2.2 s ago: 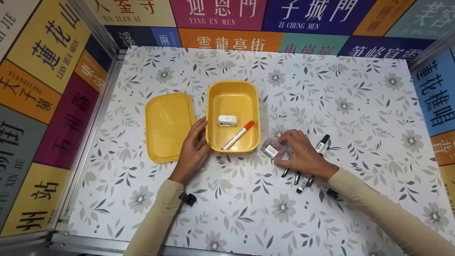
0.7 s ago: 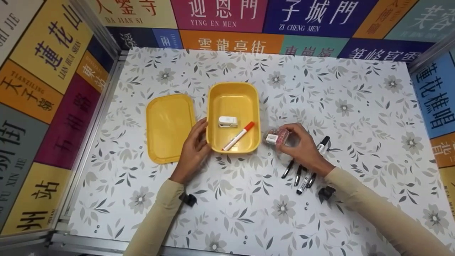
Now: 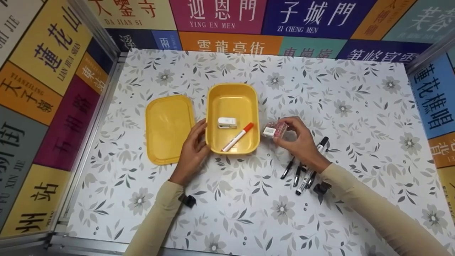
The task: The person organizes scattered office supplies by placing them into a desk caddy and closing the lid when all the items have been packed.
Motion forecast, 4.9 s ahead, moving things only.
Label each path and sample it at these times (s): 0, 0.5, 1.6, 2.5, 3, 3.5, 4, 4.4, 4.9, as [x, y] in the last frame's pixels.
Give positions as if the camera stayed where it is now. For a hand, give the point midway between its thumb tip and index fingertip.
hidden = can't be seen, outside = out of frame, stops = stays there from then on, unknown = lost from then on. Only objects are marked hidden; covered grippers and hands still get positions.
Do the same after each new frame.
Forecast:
small clear box of clips: [274, 130] [273, 124] [264, 117] [257, 113] [253, 112] [246, 108] [244, 106] [240, 104] [234, 102]
right hand: [280, 128] [280, 122] [269, 114] [264, 110] [260, 109] [255, 106] [251, 103] [248, 101] [241, 99]

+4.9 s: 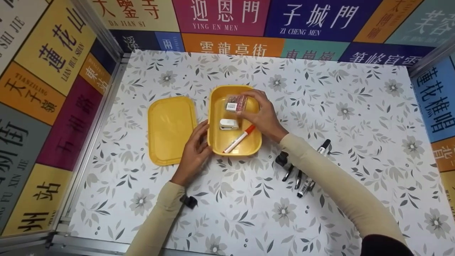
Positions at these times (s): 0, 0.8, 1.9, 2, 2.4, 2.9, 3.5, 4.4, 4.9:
right hand: [243, 101] [238, 101] [251, 99] [252, 100] [257, 102] [266, 104] [276, 107] [295, 125] [300, 131]

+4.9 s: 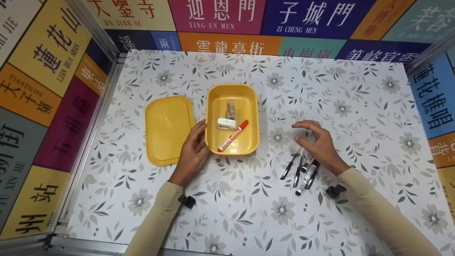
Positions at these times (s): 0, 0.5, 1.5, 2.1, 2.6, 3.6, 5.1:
clear pen with black cap: [291, 164] [291, 164] [291, 163] [285, 155] [281, 153] [278, 151] [285, 135]
right hand: [298, 129] [301, 136] [301, 147] [301, 145] [299, 146] [296, 148] [304, 131]

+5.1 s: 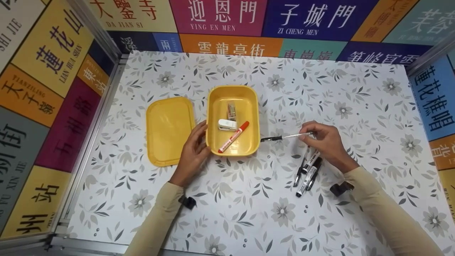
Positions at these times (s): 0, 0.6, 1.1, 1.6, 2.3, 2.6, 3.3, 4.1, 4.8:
clear pen with black cap: [286, 137] [285, 132] [282, 127] [278, 125] [255, 125] [245, 127] [238, 131] [230, 136] [233, 135]
right hand: [304, 133] [302, 125] [297, 119] [292, 116] [272, 118] [261, 121] [253, 127] [245, 126] [247, 124]

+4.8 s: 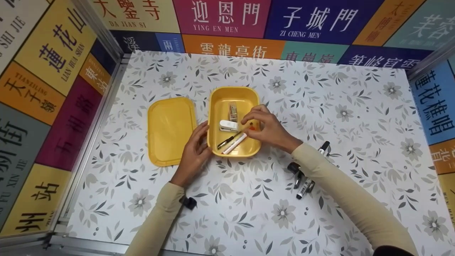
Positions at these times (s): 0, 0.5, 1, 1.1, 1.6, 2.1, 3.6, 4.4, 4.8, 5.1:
right hand: [248, 125] [250, 124] [260, 124] [262, 124] [275, 127] [285, 134] [316, 144] [326, 143] stops

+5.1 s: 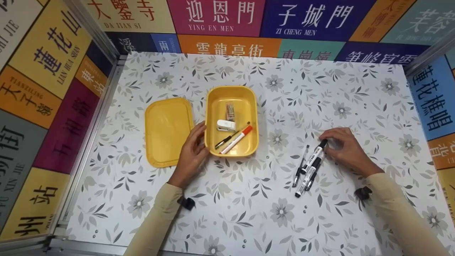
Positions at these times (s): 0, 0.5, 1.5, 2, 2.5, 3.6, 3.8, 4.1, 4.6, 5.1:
white marker with black cap: [314, 156] [314, 156] [310, 155] [309, 151] [314, 147] [316, 138] [316, 137] [311, 136] [297, 133] [280, 135]
clear pen with black cap: [300, 167] [300, 167] [292, 161] [283, 153] stops
right hand: [325, 142] [324, 142] [324, 146] [327, 145] [329, 141] [329, 131] [327, 130] [322, 127] [311, 123] [301, 122]

